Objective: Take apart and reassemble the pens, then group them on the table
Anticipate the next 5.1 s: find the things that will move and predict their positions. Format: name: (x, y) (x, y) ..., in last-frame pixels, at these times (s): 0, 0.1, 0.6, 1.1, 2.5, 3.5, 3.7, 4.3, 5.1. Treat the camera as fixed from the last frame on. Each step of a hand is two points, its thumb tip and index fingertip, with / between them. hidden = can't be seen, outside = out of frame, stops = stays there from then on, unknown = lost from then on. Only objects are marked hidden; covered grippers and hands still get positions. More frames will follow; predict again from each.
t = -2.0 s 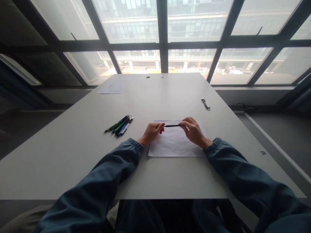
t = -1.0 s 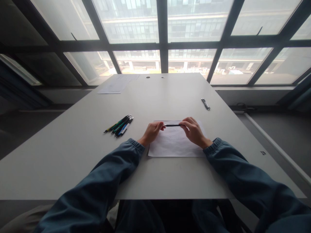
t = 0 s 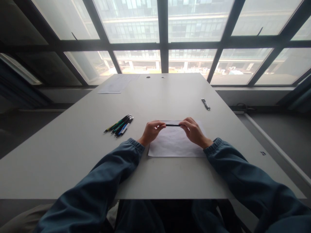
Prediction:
black pen: (174, 125) (174, 126) (176, 125) (188, 125) (193, 122) (189, 125) (189, 125) (187, 128) (178, 124)
right hand: (182, 126)/(178, 126) (181, 126)/(178, 127) (180, 125)/(179, 124) (199, 110)/(193, 118) (185, 119)/(185, 120) (180, 128)/(184, 130) (180, 127)/(184, 130) (180, 126)/(181, 127) (189, 117)/(181, 124)

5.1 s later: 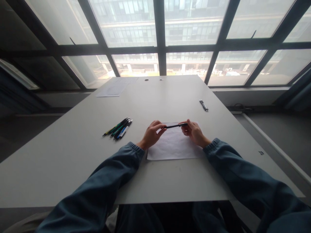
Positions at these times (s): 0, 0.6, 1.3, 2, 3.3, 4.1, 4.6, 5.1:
black pen: (177, 126) (173, 126) (172, 125) (201, 101) (206, 103) stops
left hand: (166, 128)/(167, 127) (164, 127)/(164, 125) (162, 125)/(162, 123) (160, 124)/(161, 121) (161, 127)/(163, 126) stops
right hand: (187, 119)/(180, 125) (184, 122)/(179, 124) (179, 126)/(178, 125) (205, 108)/(204, 107) (209, 110)/(209, 109) (209, 109)/(208, 109) (211, 109)/(209, 108) (212, 108)/(210, 107)

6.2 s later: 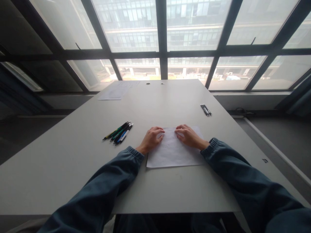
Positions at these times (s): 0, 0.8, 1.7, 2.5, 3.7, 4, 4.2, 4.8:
teal pen with black grip: (118, 131) (118, 131) hidden (155, 127) (173, 126) stops
left hand: (163, 135)/(166, 133) (139, 120)/(140, 119) (127, 124)/(126, 125) (149, 118)/(150, 116) (160, 128)/(160, 126) stops
right hand: (178, 136)/(174, 134) (178, 136)/(174, 135) (178, 135)/(174, 135) (178, 132)/(174, 130) (184, 126)/(185, 125) stops

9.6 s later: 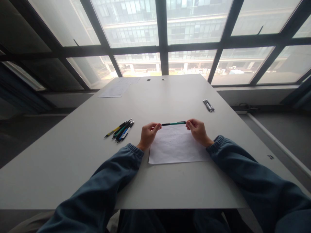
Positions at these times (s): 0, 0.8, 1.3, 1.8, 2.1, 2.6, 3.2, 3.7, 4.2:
left hand: (161, 124)/(162, 127) (161, 124)/(162, 129) (160, 123)/(162, 129) (161, 124)/(161, 129) (162, 125)/(162, 128) (160, 124)/(161, 123) (164, 128)/(164, 130) (164, 129)/(162, 136) (162, 127)/(161, 137)

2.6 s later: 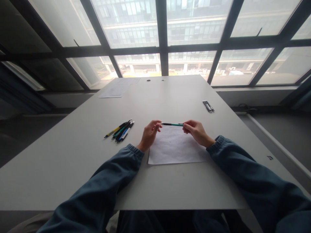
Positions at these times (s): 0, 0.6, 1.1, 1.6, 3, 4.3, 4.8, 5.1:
left hand: (160, 124)/(161, 124) (164, 129)/(164, 131) (164, 129)/(161, 136) (162, 127)/(161, 137) (163, 127)/(162, 132) (164, 128)/(162, 131) (166, 130)/(163, 123) (165, 129)/(163, 127)

